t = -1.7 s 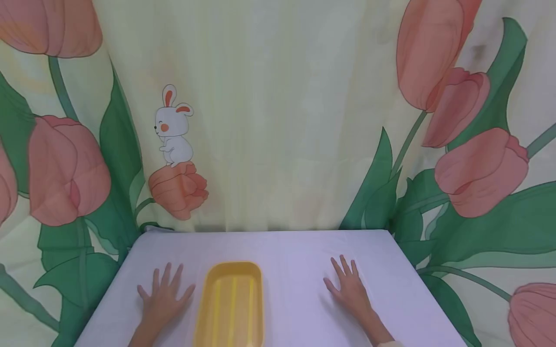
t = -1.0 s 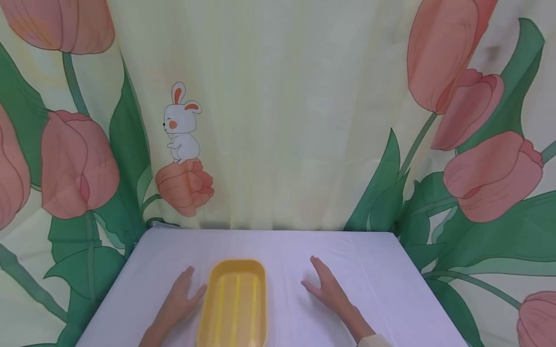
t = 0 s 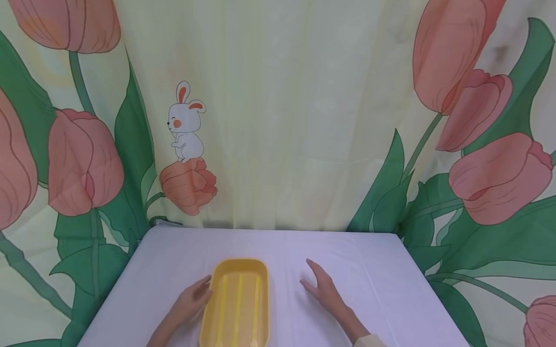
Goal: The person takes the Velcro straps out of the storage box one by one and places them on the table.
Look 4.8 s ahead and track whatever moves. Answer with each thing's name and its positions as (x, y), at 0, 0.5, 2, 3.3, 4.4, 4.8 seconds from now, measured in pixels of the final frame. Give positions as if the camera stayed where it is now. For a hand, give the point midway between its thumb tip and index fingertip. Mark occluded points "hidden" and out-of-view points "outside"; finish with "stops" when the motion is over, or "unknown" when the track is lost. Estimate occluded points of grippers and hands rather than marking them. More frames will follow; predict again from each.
right hand: (307, 271) (302, 271) (275, 272) (256, 285) (243, 287) (239, 289)

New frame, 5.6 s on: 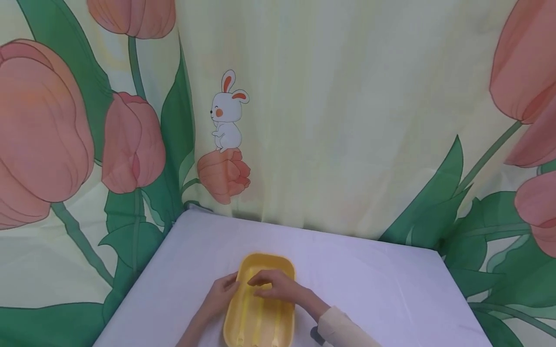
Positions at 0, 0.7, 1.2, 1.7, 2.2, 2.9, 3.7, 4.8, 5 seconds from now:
yellow Velcro strap: (244, 308) (244, 308) (244, 308) (244, 308) (243, 308) (242, 308) (242, 288) (262, 280) (270, 269)
right hand: (253, 290) (246, 298) (246, 299) (244, 303) (243, 305) (243, 310) (249, 295) (268, 280) (275, 273)

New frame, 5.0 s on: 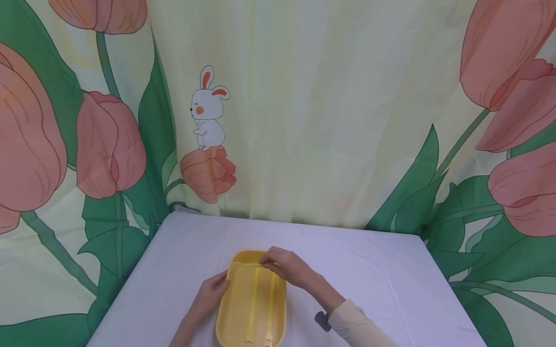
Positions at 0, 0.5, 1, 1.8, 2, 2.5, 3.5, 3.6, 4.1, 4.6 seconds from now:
yellow Velcro strap: (258, 265) (270, 256) (290, 255) (314, 272) (316, 283) (317, 291) stops
right hand: (264, 268) (275, 260) (291, 252) (318, 267) (321, 277) (322, 286) (324, 291) (324, 291) (322, 278) (307, 261)

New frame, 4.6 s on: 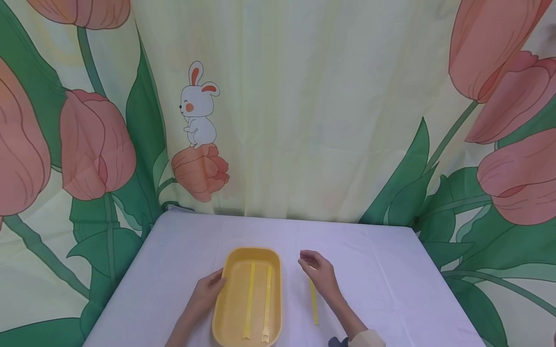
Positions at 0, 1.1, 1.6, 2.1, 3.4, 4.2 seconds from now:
right hand: (302, 257) (251, 291) (248, 294) (246, 301) (246, 308) (244, 307)

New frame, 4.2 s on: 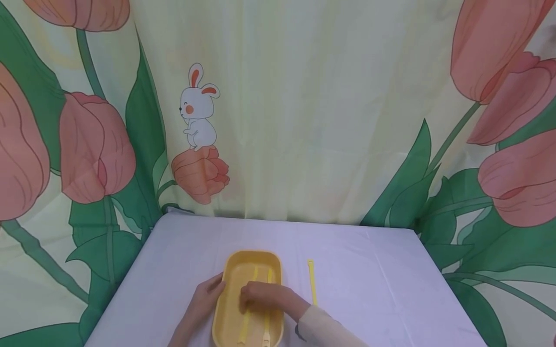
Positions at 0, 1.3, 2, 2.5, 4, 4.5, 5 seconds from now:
yellow Velcro strap: (248, 306) (241, 301) (231, 294) (236, 283) (275, 272) (299, 258) (300, 275)
right hand: (245, 310) (240, 307) (233, 295) (237, 282) (279, 261) (301, 249) (302, 263)

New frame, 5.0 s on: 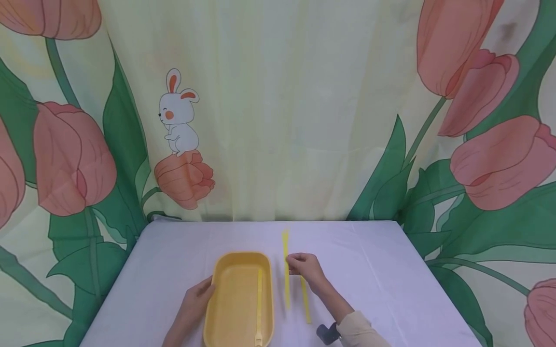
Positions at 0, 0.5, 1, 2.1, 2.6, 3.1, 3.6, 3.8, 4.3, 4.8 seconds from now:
yellow Velcro strap: (287, 271) (290, 288) (285, 291) stops
right hand: (289, 260) (293, 280) (289, 281) (290, 264) (265, 259) (254, 265) (255, 270) (256, 271) (258, 281) (253, 288)

